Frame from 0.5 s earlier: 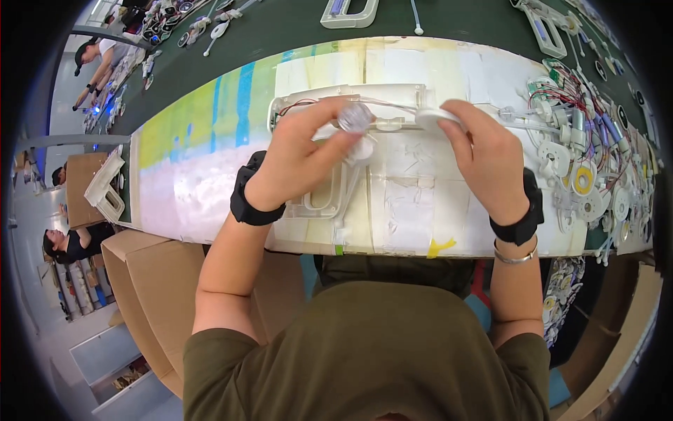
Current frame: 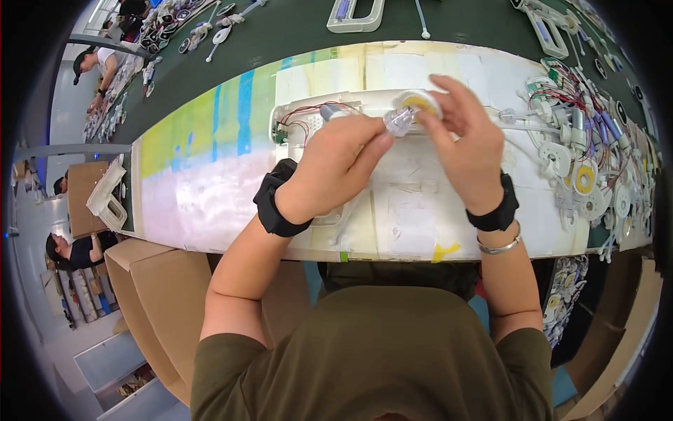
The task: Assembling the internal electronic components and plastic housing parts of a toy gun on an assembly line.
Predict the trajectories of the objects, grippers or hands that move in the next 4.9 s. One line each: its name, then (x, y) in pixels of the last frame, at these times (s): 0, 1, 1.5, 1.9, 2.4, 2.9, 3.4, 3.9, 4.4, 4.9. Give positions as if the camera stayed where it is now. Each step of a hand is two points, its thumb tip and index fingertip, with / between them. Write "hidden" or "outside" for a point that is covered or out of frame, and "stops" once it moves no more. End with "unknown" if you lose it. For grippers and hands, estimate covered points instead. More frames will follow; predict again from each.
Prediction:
white toy gun housing with motor and battery: (355, 132) (355, 132) (355, 132) (355, 132) (355, 132) (355, 132) (355, 132) (355, 132) (346, 150) (316, 13)
round white and yellow nozzle: (419, 106) (426, 98) (428, 112) (392, 119) (392, 119) (392, 119) (392, 119) (392, 119) (424, 117) outside
white valve with clear tube: (386, 139) (386, 139) (386, 139) (386, 139) (414, 125) hidden hidden hidden hidden (355, 1)
left hand: (387, 145)/(387, 139) (338, 162)/(326, 111) (343, 172)/(330, 118) (325, 146)/(318, 106) (388, 128)/(383, 126) (372, 133)/(377, 120) (321, 147)/(326, 135) (327, 145)/(322, 143) (367, 234)/(339, 177) (315, 72)/(280, 36)
right hand: (424, 115)/(429, 80) (423, 96)/(449, 109) (433, 118)/(455, 119) (419, 137)/(421, 109) (429, 126)/(417, 110) (418, 149)/(403, 131) (370, 127)/(360, 106) (371, 136)/(366, 115) (383, 155)/(373, 137) (391, 160)/(388, 146)

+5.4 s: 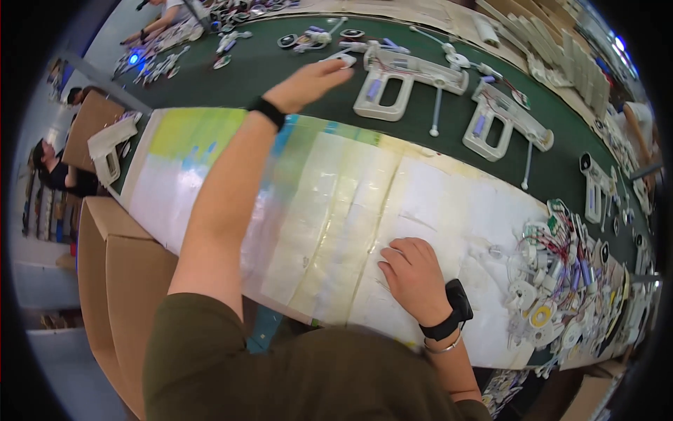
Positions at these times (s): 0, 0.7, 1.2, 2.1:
empty white toy gun shell: (111, 145) (111, 145) (116, 141) (142, 92)
left hand: (346, 78)/(342, 70) (148, 130)/(135, 134) (110, 153)/(98, 161) (137, 116)/(138, 114)
right hand: (384, 267)/(385, 256) (268, 275)/(249, 250) (251, 283)/(229, 257) (226, 269)/(216, 246)

